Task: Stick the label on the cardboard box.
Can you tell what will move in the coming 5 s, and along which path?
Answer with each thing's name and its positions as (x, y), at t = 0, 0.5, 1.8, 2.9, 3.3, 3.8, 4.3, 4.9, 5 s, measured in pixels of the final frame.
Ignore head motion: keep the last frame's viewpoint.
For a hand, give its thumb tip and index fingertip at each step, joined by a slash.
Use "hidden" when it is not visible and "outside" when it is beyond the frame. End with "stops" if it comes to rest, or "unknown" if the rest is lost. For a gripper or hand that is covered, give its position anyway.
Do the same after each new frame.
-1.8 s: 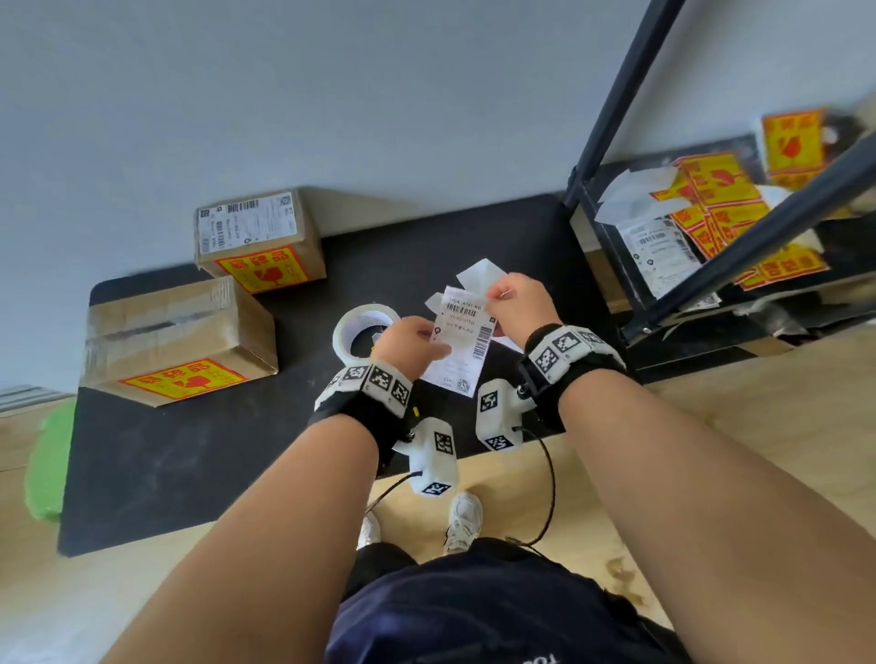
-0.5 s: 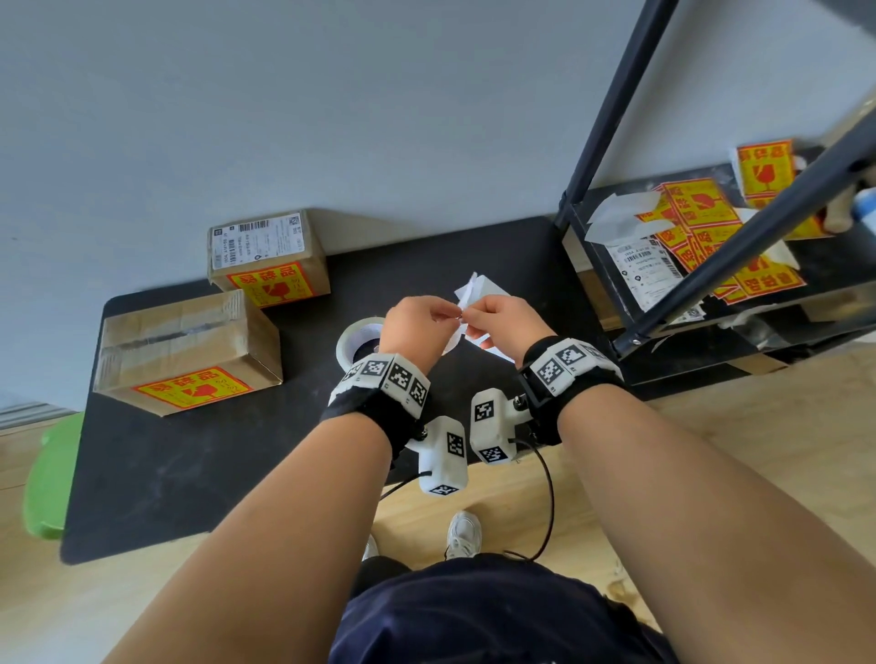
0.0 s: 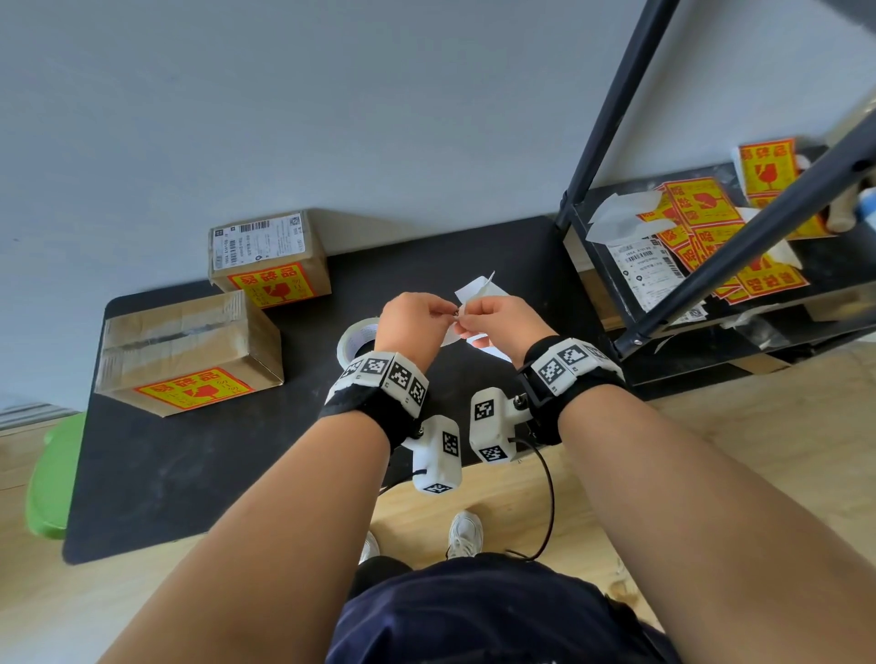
white shipping label: (465, 314) (468, 303) (470, 296) (382, 245) (382, 253) (430, 254) (405, 279) (268, 281) (242, 283)
white label backing sheet: hidden hidden hidden (474, 288) (486, 317) (474, 323) stops
left hand: (446, 310)/(456, 309) (455, 307)/(462, 304) (455, 299)/(461, 299) (326, 247)/(333, 247) (348, 245)/(354, 246) (436, 285)/(436, 287) (375, 258)/(345, 240) (208, 278)/(225, 284) (179, 286)/(196, 287)
right hand: (462, 318)/(454, 324) (463, 320)/(461, 321) (468, 313)/(463, 318) (518, 307)/(520, 318) (502, 300)/(497, 316) (450, 267)/(449, 277) (428, 267)/(425, 274) (316, 286)/(316, 273) (292, 285)/(290, 272)

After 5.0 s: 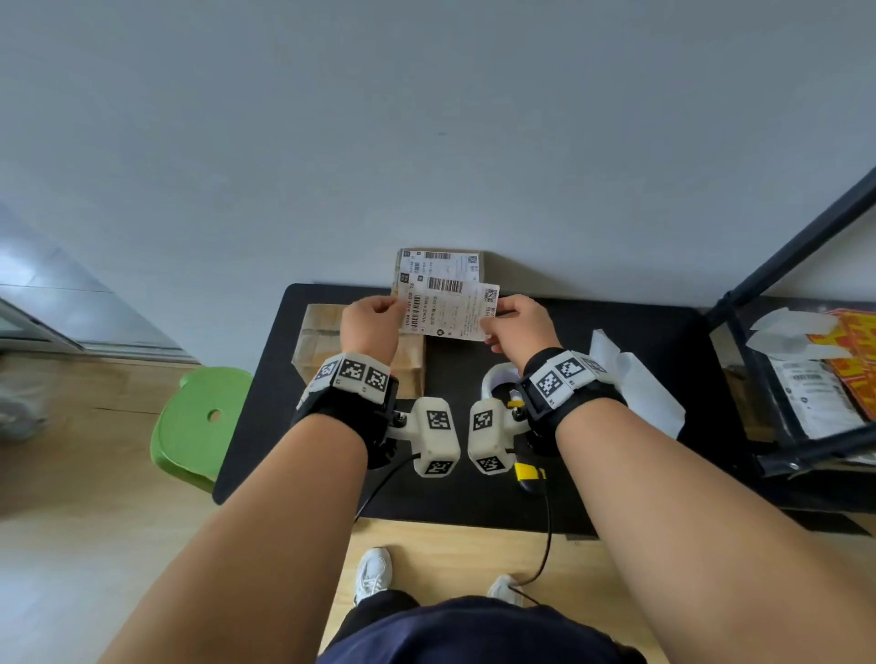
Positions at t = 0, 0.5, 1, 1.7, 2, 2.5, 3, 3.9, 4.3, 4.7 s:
white shipping label: (448, 308) (374, 319) (365, 331) (365, 333) (363, 335) (365, 331) (368, 334) (368, 335) (366, 335) (342, 318)
larger cardboard box: (335, 348) (335, 348) (335, 348) (335, 348) (335, 348) (335, 348) (335, 348) (335, 348) (360, 351) (339, 339)
left hand: (402, 298)/(409, 302) (325, 318)/(303, 301) (315, 333)/(303, 320) (315, 333)/(302, 319) (318, 332)/(309, 318) (343, 347)/(358, 317) (351, 347)/(346, 313) (353, 350)/(328, 312) (318, 343)/(302, 327) (291, 321)/(278, 313)
right hand: (487, 321)/(488, 309) (406, 324)/(421, 311) (400, 330)/(415, 322) (403, 330)/(412, 325) (397, 332)/(408, 325) (392, 338)/(388, 318) (388, 347)/(403, 315) (413, 359)/(406, 350) (403, 346)/(421, 339) (380, 323)/(391, 324)

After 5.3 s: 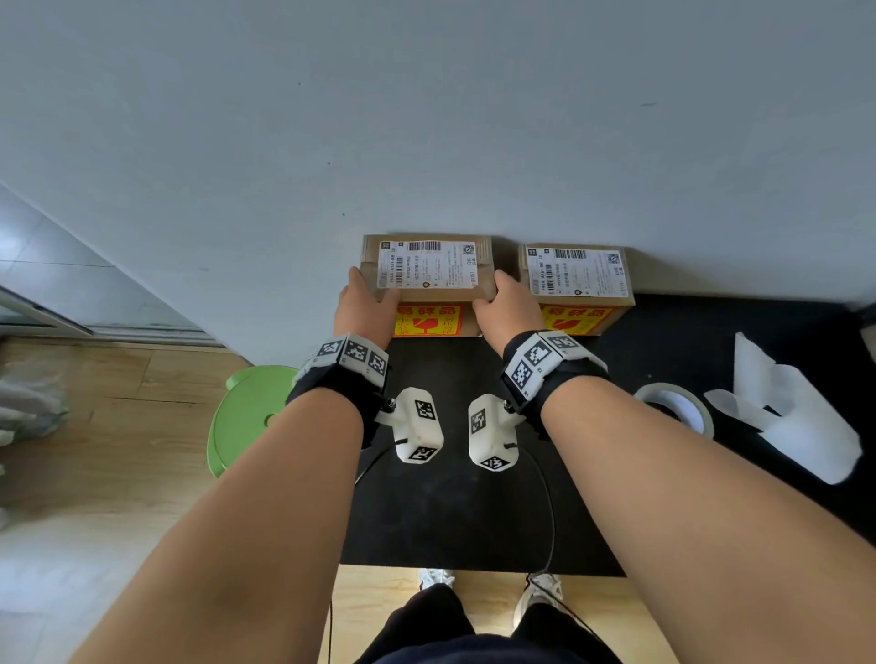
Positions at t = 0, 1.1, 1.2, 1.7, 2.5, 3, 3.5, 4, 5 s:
smaller cardboard box: (575, 288) (561, 284) (550, 284) stops
roll of clear tape: (673, 413) (673, 413) (673, 413) (673, 413) (679, 426) (692, 358) (709, 312) (729, 319) (725, 327)
white label backing sheet: (810, 427) (810, 427) (810, 427) (810, 427) (800, 397) (775, 368) (792, 331) (828, 333) (837, 353)
curled white backing paper scrap: (749, 386) (749, 386) (749, 386) (749, 386) (734, 383) (716, 352) (728, 317) (760, 315) (785, 330)
yellow and black utility knife: hidden hidden hidden hidden (694, 506) (694, 506) (694, 506) (694, 506) (665, 445)
left hand: (392, 291)/(372, 283) (484, 302)/(482, 262) (480, 303)/(481, 263) (546, 311)/(554, 273) (722, 464)/(683, 376) (714, 379)/(690, 326) (728, 343)/(713, 282) (717, 328)/(704, 293) (613, 439)/(603, 400)
right hand: (479, 297)/(484, 292) (581, 300)/(586, 274) (574, 301)/(575, 274) (646, 333)/(642, 298) (774, 424)/(777, 362) (761, 386)/(737, 344) (773, 333)/(758, 307) (793, 343)/(776, 310) (672, 483)/(684, 448)

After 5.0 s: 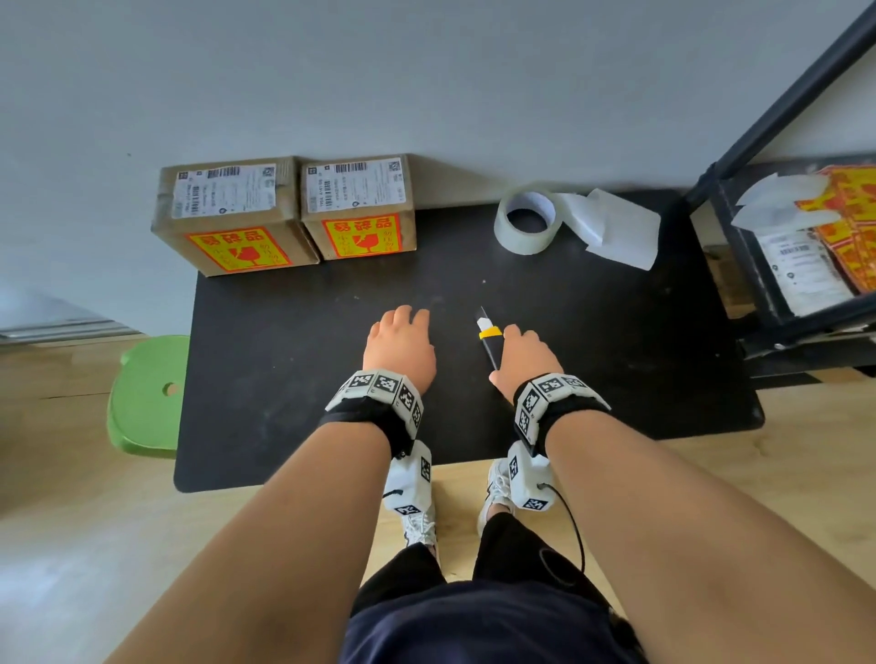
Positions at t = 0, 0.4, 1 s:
yellow and black utility knife: (491, 341) (493, 296) (500, 256)
left hand: (428, 339)/(421, 306) (428, 311)/(425, 277) (423, 271)/(423, 238)
right hand: (495, 373)/(508, 342) (501, 300)/(504, 318) (508, 288)/(511, 261)

